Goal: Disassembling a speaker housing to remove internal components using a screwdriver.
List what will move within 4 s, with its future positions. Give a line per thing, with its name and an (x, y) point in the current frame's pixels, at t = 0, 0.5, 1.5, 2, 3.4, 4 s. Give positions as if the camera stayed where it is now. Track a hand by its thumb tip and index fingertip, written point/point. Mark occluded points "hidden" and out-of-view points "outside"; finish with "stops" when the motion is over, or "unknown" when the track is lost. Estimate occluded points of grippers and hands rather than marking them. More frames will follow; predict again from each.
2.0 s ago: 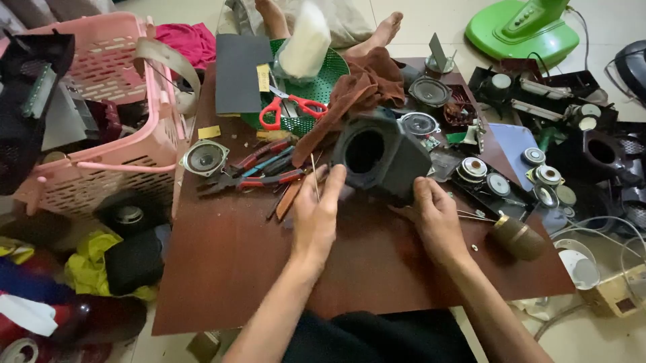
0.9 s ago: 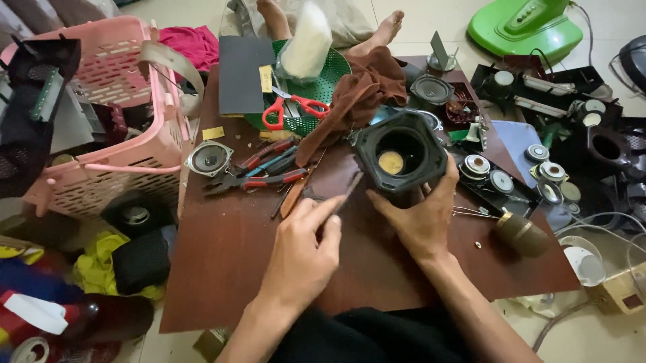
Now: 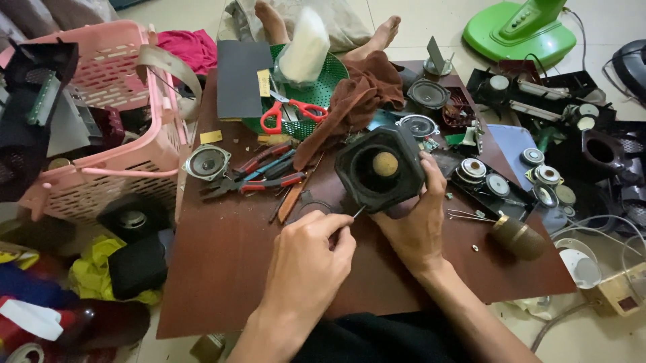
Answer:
red-handled screwdriver: (353, 217) (351, 220) (344, 222) (336, 230) (331, 233) (321, 237)
left hand: (345, 233)/(352, 219) (347, 233)/(348, 225) (338, 237)/(344, 227) (327, 233)/(334, 232) (334, 248)/(328, 237) (322, 245)/(312, 234)
right hand: (369, 201)/(425, 160) (368, 201)/(418, 160) (372, 204)/(404, 165) (370, 204)/(399, 167) (368, 202)/(395, 167) (370, 202)/(393, 168)

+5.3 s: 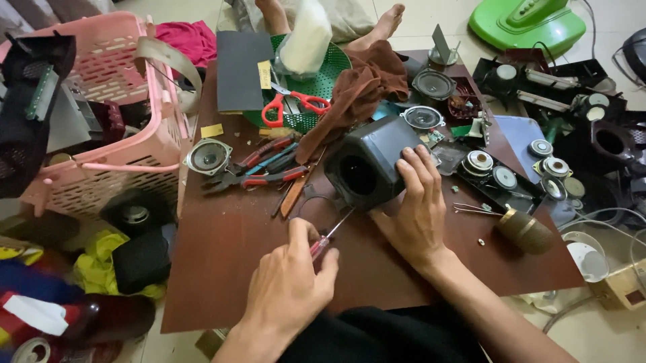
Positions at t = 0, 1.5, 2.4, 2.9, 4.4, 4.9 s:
black speaker housing: (373, 163) (373, 162) (375, 162) (390, 157) (396, 155) (396, 155)
red-handled screwdriver: (326, 238) (321, 235) (316, 233) (308, 227) (336, 244) (335, 246)
left hand: (329, 254)/(309, 240) (325, 240)/(305, 248) (310, 229)/(301, 249) (298, 223)/(291, 246) (330, 241)/(323, 260) (330, 244)/(321, 261)
right hand: (373, 198)/(400, 161) (374, 198)/(399, 162) (375, 195)/(402, 161) (369, 194)/(436, 145) (482, 185)/(485, 179) (467, 188)/(480, 177)

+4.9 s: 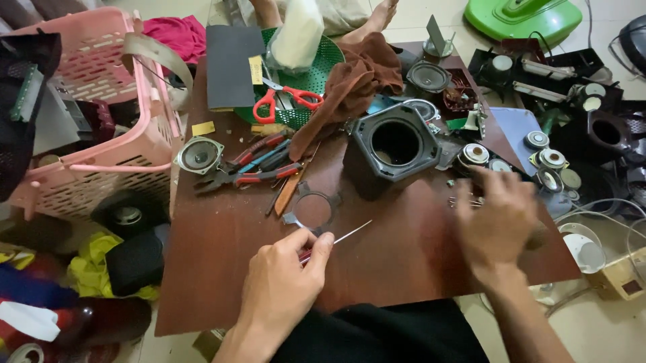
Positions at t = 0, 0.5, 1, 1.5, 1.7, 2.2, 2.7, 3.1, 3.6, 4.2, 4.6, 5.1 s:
black speaker housing: (392, 149) (392, 149) (392, 149) (392, 149) (392, 149) (392, 149) (392, 149) (392, 149) (392, 149) (395, 151) (383, 160) (378, 156)
red-handled screwdriver: (332, 243) (328, 240) (331, 243) (330, 242) (330, 242) (331, 244) (331, 246) (328, 242) (318, 229) (303, 206) (307, 146) (315, 147)
left hand: (326, 241)/(318, 258) (322, 239)/(315, 252) (325, 240)/(319, 255) (324, 240)/(316, 254) (324, 240)/(318, 253) (325, 241)/(317, 257) (326, 243)/(317, 260) (321, 240)/(312, 256) (311, 228)/(304, 243) (297, 218)/(299, 229) (346, 150)/(327, 178) (345, 156)/(327, 174)
right hand: (465, 183)/(478, 171) (442, 192)/(445, 187) (462, 188)/(470, 189) (486, 183)/(493, 186) (503, 182)/(514, 187) (442, 176)/(451, 174) (429, 167)/(448, 175) (460, 172)/(468, 178) (473, 167)/(493, 163) (368, 196)/(427, 150) (355, 202)/(417, 176) (355, 200)/(413, 139)

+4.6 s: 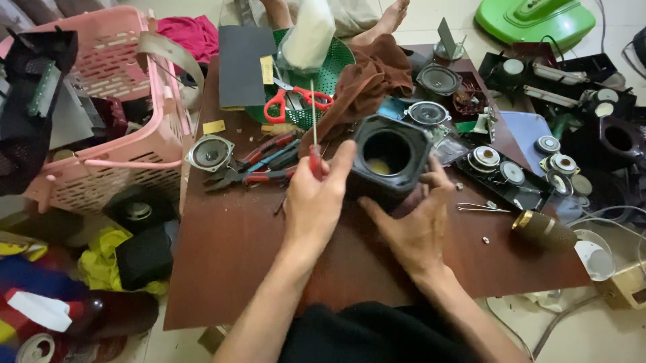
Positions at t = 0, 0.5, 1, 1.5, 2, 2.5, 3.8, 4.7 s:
black speaker housing: (390, 161) (385, 157) (391, 155) (380, 160) (378, 162) (374, 163) stops
red-handled screwdriver: (315, 146) (323, 147) (326, 212) (328, 219) (326, 220) (326, 234) (321, 238) (322, 229)
left hand: (354, 150)/(334, 178) (353, 156)/(334, 174) (317, 229)/(318, 210) (326, 232)/(327, 220) (319, 224)/(321, 227) (328, 237)/(318, 246) (322, 248)/(310, 248) (309, 220)/(297, 250)
right hand: (362, 202)/(423, 177) (361, 200)/(420, 140) (375, 194)/(436, 137) (370, 199)/(423, 141) (368, 197)/(419, 143) (364, 193)/(402, 150) (364, 198)/(393, 156) (370, 197)/(393, 153)

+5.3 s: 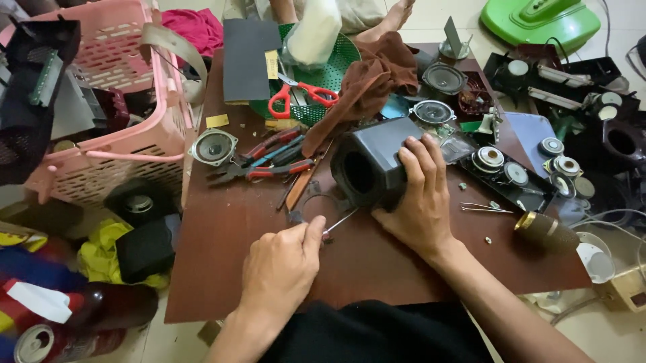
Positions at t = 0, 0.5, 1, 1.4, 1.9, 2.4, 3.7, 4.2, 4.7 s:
black speaker housing: (378, 163) (380, 163) (381, 163) (382, 164) (384, 165) (395, 159) (398, 158) stops
red-handled screwdriver: (326, 232) (322, 230) (311, 204) (309, 197) (309, 186) (313, 187) (316, 177) (319, 164) (320, 168)
left hand: (317, 224)/(304, 256) (314, 226)/(296, 259) (313, 191)/(294, 215) (305, 193)/(303, 181) (323, 187)/(311, 181) (337, 190)/(331, 184) (353, 183)/(349, 177) (356, 165)/(353, 174) (357, 168)/(351, 188)
right hand: (378, 196)/(401, 150) (375, 194)/(401, 151) (380, 196)/(402, 145) (378, 194)/(403, 147) (376, 196)/(402, 146) (382, 190)/(424, 143) (380, 190)/(428, 141) (379, 190)/(427, 142) (382, 188)/(432, 141)

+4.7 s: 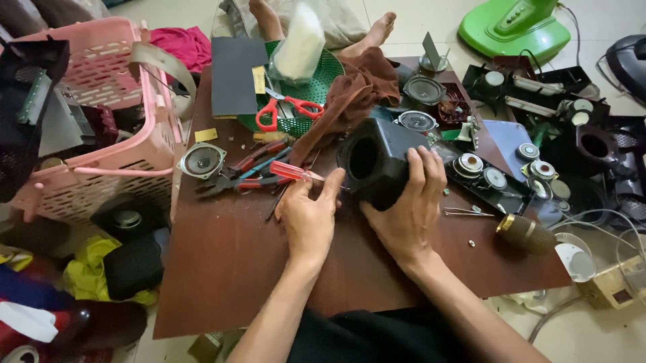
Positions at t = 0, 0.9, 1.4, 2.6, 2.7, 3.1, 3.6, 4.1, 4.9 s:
left hand: (342, 175)/(336, 195) (349, 176)/(346, 186) (348, 170)/(332, 201) (337, 182)/(323, 182) (337, 180)/(318, 178) (343, 178)/(323, 193) (324, 185)/(323, 176) (330, 189)/(322, 178) (336, 187)/(330, 187)

